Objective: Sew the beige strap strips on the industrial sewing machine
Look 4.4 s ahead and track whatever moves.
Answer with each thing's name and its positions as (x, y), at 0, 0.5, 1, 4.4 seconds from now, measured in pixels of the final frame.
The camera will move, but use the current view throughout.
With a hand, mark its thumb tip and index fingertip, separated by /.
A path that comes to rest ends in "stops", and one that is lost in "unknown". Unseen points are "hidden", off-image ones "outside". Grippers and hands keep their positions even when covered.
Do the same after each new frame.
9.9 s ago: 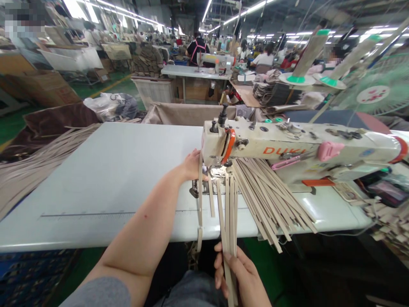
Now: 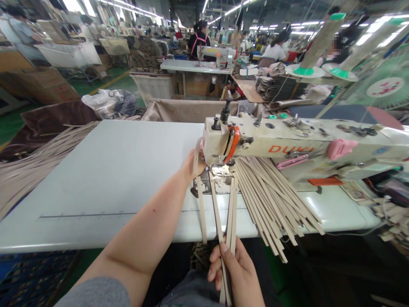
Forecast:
right hand: (222, 238)/(219, 249) (222, 236)/(218, 249) (224, 241)/(218, 247) (217, 234)/(220, 220)

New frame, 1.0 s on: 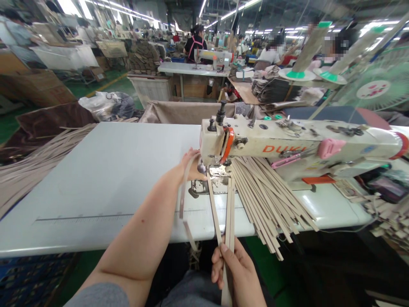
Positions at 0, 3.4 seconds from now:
left hand: (203, 178)/(205, 156) (205, 160)/(208, 157)
right hand: (221, 240)/(216, 247) (214, 233)/(218, 220)

